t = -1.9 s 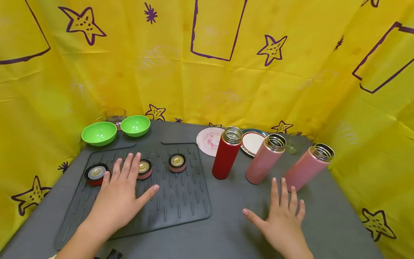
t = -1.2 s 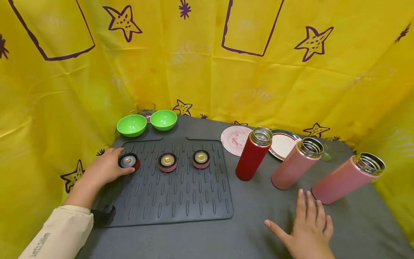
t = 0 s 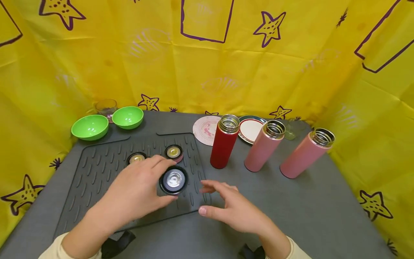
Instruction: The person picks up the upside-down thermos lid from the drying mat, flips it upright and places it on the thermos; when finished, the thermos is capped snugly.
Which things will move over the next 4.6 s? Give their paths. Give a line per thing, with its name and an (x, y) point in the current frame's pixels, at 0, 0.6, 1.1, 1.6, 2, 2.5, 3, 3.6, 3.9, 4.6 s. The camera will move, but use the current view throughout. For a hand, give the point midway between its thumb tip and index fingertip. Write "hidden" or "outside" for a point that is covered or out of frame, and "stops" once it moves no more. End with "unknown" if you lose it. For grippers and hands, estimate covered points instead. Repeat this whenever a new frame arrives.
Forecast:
red thermos lid: (173, 180) (203, 185) (206, 174) (204, 173) (194, 165) (190, 165) (193, 160) (224, 145) (239, 151) (243, 158)
red thermos bottle: (224, 142) (224, 142) (224, 142) (224, 142) (224, 142) (224, 142) (227, 154) (232, 177) stops
left hand: (171, 184) (203, 189) (203, 177) (204, 176) (195, 169) (191, 168) (193, 162) (224, 147) (239, 153) (242, 160)
right hand: (198, 196) (200, 186) (210, 174) (218, 170) (228, 157) (216, 155) (217, 169) (220, 194) stops

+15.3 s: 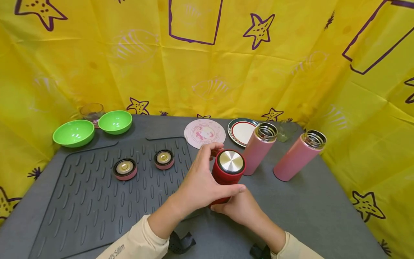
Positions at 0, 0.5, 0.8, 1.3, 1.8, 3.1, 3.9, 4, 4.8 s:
red thermos lid: (230, 165) (229, 164) (229, 164) (229, 164) (229, 164) (224, 137) (223, 126) stops
red thermos bottle: (223, 185) (221, 185) (222, 185) (222, 185) (223, 184) (218, 157) (217, 149) stops
left hand: (233, 166) (232, 166) (233, 166) (234, 164) (233, 165) (161, 160) (118, 156) (119, 160) (126, 168)
right hand: (212, 199) (213, 199) (212, 199) (213, 198) (212, 198) (211, 175) (219, 168) (222, 173) (212, 197)

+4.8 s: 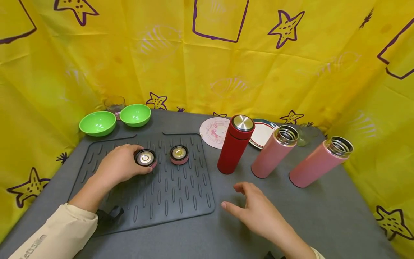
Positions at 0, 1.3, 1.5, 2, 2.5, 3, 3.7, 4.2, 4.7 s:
pink thermos lid: (146, 159) (211, 179) (216, 178) (212, 186) (208, 182) (203, 181) (202, 181) (205, 181) (228, 174)
pink thermos bottle: (274, 153) (274, 153) (274, 153) (274, 153) (274, 153) (273, 152) (269, 162) (258, 186) (251, 192)
left hand: (144, 161) (210, 179) (207, 175) (214, 190) (210, 186) (205, 185) (204, 186) (207, 185) (230, 178)
right hand: (226, 196) (211, 186) (219, 179) (218, 186) (261, 174) (264, 164) (257, 175) (244, 201) (236, 208)

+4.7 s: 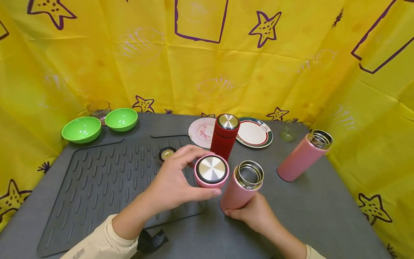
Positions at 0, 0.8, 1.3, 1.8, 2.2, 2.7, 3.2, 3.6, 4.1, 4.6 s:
pink thermos lid: (212, 171) (252, 166) (252, 170) stops
left hand: (216, 176) (255, 171) (255, 173) (251, 173) stops

